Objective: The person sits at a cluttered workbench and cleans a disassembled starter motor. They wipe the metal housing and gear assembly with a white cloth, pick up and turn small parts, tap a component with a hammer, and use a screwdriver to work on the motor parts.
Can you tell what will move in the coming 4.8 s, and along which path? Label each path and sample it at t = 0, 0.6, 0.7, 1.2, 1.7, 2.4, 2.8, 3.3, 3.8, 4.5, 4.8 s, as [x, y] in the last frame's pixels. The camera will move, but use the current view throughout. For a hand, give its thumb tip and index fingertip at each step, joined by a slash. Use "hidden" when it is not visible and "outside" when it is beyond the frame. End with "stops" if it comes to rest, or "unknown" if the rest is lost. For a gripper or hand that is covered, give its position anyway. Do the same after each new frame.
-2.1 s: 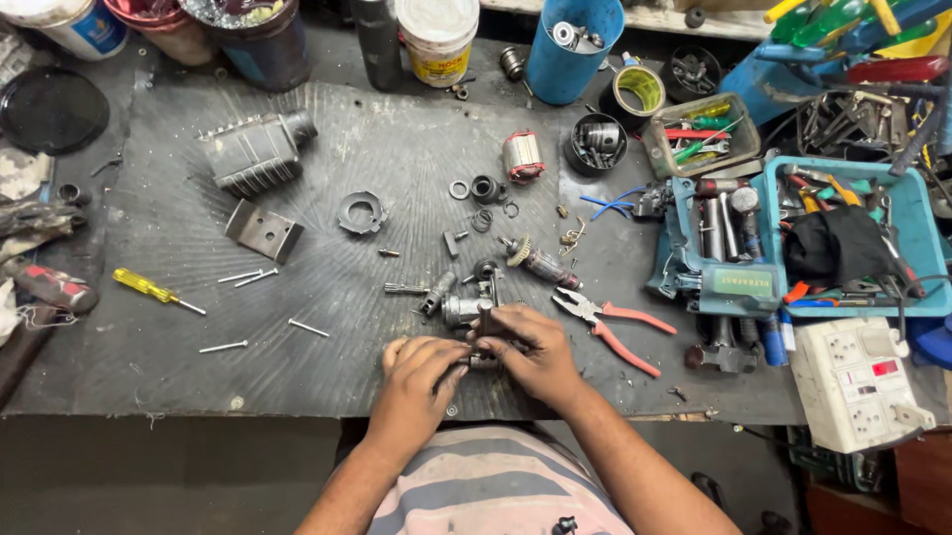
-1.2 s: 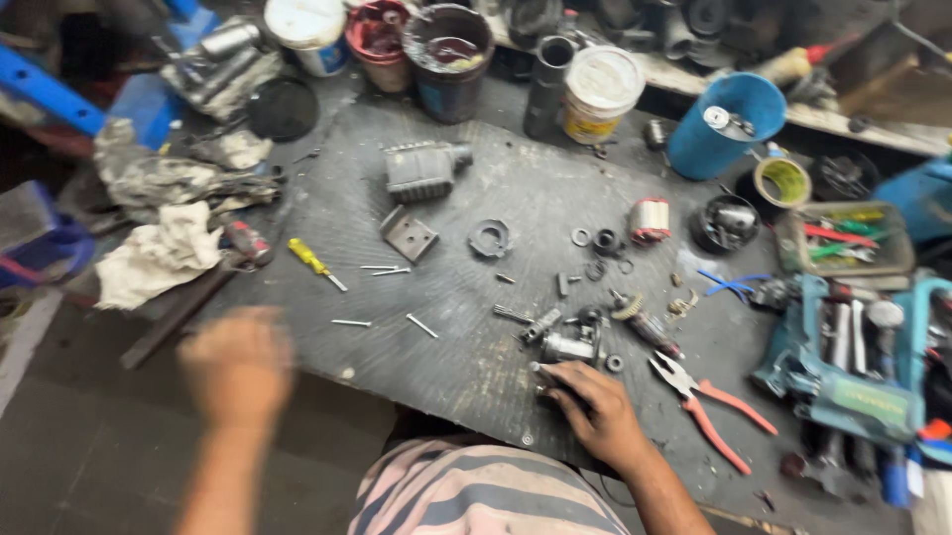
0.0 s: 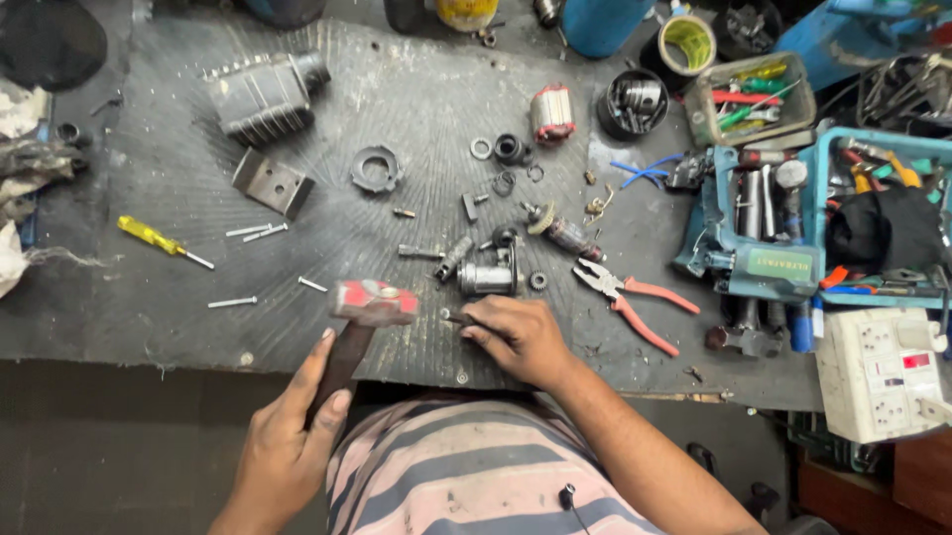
red-headed hammer with dark handle: [351, 348] [339, 352] [274, 369] [385, 365] [351, 354] [362, 356] [365, 357] [363, 357] [345, 366] [362, 382] [366, 383]
steel punch rod: [460, 317] [454, 324] [451, 324] [455, 326] [529, 285] [497, 296] [466, 305] [478, 297] [439, 336] [492, 291] [497, 284]
left hand: [339, 400]/[322, 341] [345, 399]/[318, 349] [340, 402]/[300, 353] [370, 425]/[361, 372] [360, 408]/[333, 356] [372, 408]/[341, 358] [368, 407]/[342, 358] [368, 404]/[340, 355] [362, 407]/[322, 359] [379, 415]/[347, 365] [385, 416]/[358, 367]
right hand: [465, 332]/[466, 314] [465, 335]/[464, 316] [464, 338]/[463, 317] [464, 340]/[461, 322] [522, 309]/[509, 287] [498, 305]/[475, 287] [478, 321]/[458, 297] [481, 319]/[471, 291] [461, 340]/[457, 325] [502, 305]/[492, 281] [514, 306]/[492, 275]

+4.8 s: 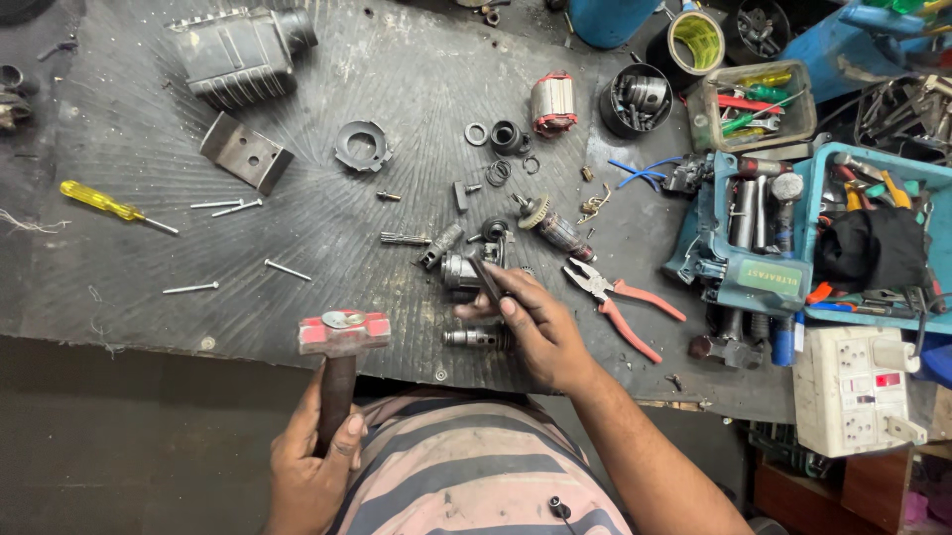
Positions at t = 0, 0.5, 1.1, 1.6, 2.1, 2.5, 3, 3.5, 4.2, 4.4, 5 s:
red-headed hammer with dark handle: [339, 379] [367, 390] [360, 389] [361, 382] [333, 366] [347, 358] [330, 325] [331, 323] [284, 314] stops
steel punch rod: [488, 282] [489, 303] [470, 301] [468, 310] [436, 318] [443, 333] [535, 291] [525, 310] [514, 307] stops
steel cylindrical shaft with gear: [478, 339] [478, 339] [478, 339] [478, 339] [478, 339] [478, 339] [478, 339] [478, 339] [229, 431] [134, 475] [255, 400]
left hand: [359, 417]/[332, 363] [373, 435]/[350, 380] [360, 441]/[335, 384] [359, 430]/[332, 372] [332, 416]/[298, 357] [335, 410]/[311, 359] [308, 372]/[303, 322] [295, 349]/[303, 309] [70, 446]/[106, 376] [23, 470]/[41, 430] [179, 401]/[202, 357]
right hand: [505, 307]/[484, 272] [487, 328]/[475, 311] [466, 325]/[452, 304] [463, 330]/[447, 311] [448, 342]/[428, 310] [452, 352]/[440, 324] [527, 311]/[530, 284] [499, 341]/[518, 302] [104, 490]/[104, 427] outside [150, 424]/[196, 348]

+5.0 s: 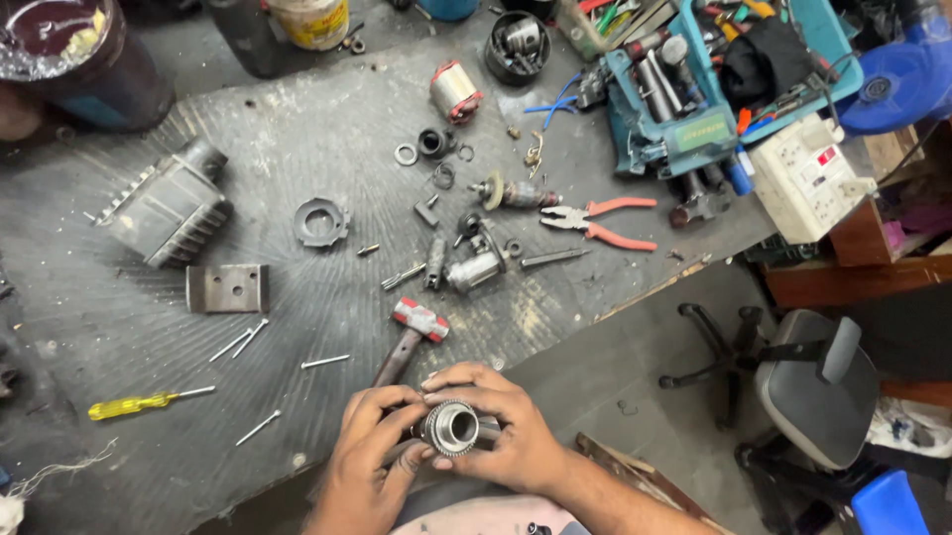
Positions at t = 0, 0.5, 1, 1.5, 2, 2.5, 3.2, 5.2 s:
steel cylindrical shaft with gear: [451, 428] [589, 313] [571, 296] [449, 519] outside outside [540, 507] hidden
stained white cloth: outside outside outside [387, 408] [382, 534] [457, 481] [492, 399] [557, 280]
left hand: [427, 449]/[422, 410] [586, 358]/[573, 322] [115, 499]/outside outside outside outside outside/[498, 522] [656, 312]/[658, 288]
right hand: [437, 467]/[429, 401] [602, 350]/[575, 318] [591, 317]/[577, 304] outside outside outside outside/[538, 504] [669, 357]/[657, 326]

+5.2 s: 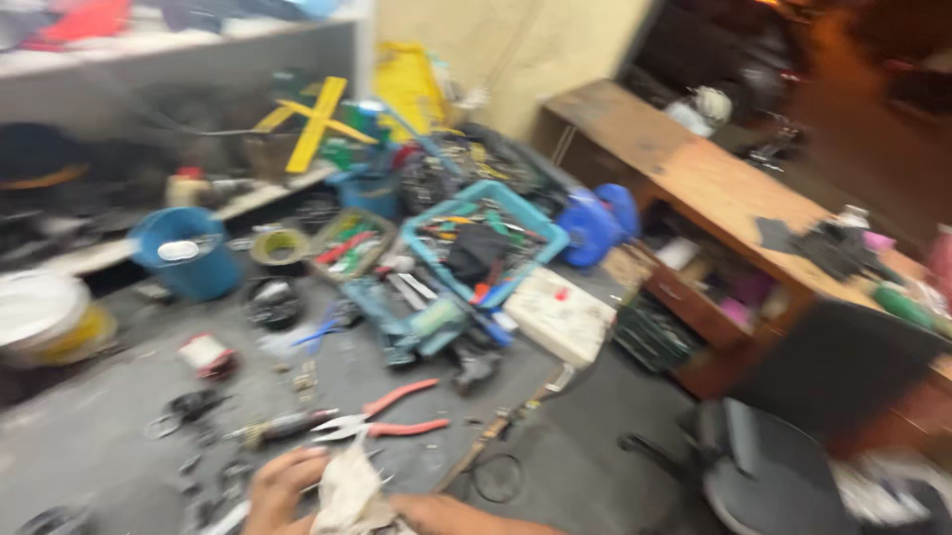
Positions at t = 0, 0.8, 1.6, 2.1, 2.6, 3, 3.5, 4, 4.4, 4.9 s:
steel cylindrical shaft with gear: hidden outside outside [318, 499] [284, 503] outside outside outside outside outside
stained white cloth: [353, 493] outside outside [311, 495] [277, 519] outside outside outside outside outside
left hand: [355, 510]/[350, 485] outside outside [301, 509]/[301, 489] [254, 515]/[253, 510] outside outside outside outside outside
right hand: outside/[378, 522] outside outside [340, 507]/[321, 473] [311, 510]/[286, 476] outside outside outside outside outside

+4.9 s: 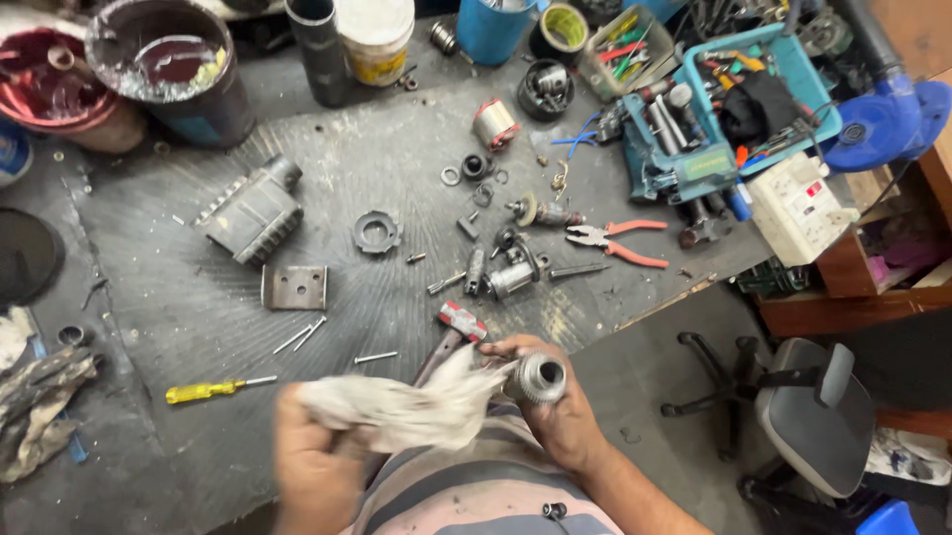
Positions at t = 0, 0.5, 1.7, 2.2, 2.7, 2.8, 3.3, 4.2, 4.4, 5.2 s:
steel cylindrical shaft with gear: [537, 377] [567, 385] [643, 320] [689, 282] [749, 283] [750, 293] [742, 282] [694, 285] [692, 285] [686, 284]
stained white cloth: [409, 406] [137, 339] [254, 294] stops
left hand: [362, 417]/[330, 396] [125, 383]/[102, 372] [500, 308]/[480, 317] [618, 276]/[606, 230] [778, 301]/[771, 250] [777, 309]/[772, 258] [758, 302]/[750, 252] [676, 315]/[657, 277] [681, 318]/[657, 277] [672, 313]/[693, 286]
right hand: [523, 397]/[515, 353] [552, 413]/[556, 359] [634, 343]/[631, 297] [683, 306]/[682, 260] [720, 311]/[720, 269] [714, 316]/[719, 275] [714, 305]/[718, 266] [706, 299]/[722, 252] [709, 301]/[720, 255] [695, 301]/[677, 265]

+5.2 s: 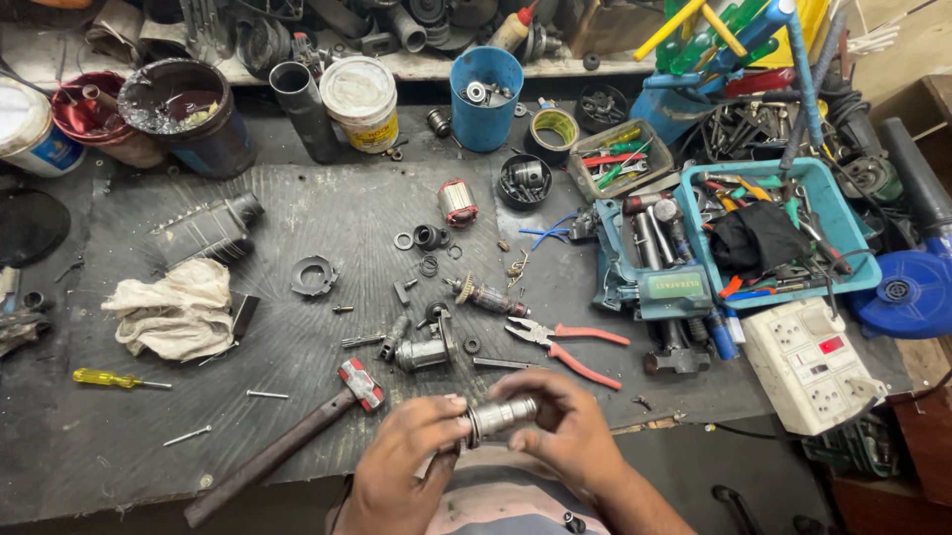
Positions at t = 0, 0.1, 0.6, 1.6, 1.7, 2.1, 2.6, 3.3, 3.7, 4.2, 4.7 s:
red-headed hammer with dark handle: [303, 432] [303, 432] [303, 432] [292, 391] [275, 387] [141, 355] stops
steel cylindrical shaft with gear: [491, 419] [492, 425] [480, 426] [405, 390] [394, 386] [334, 391] [307, 398] [326, 405] [334, 405] [368, 412] [402, 417]
left hand: [455, 450]/[459, 423] [456, 447]/[465, 433] [478, 459]/[465, 398] [331, 413]/[334, 385] [274, 415]/[286, 387] [173, 435]/[177, 409] [259, 437]/[266, 388] [291, 433]/[298, 392] [294, 440]/[307, 379] [344, 440]/[351, 389] [394, 440]/[397, 380]
right hand: [509, 445]/[508, 394] [507, 443]/[497, 404] [514, 442]/[509, 411] [420, 408]/[421, 375] [409, 404]/[410, 370] [346, 403]/[345, 380] [353, 392]/[354, 373] [374, 391]/[376, 382] [385, 388]/[394, 381] [427, 405]/[435, 393] [703, 337]/[716, 344]

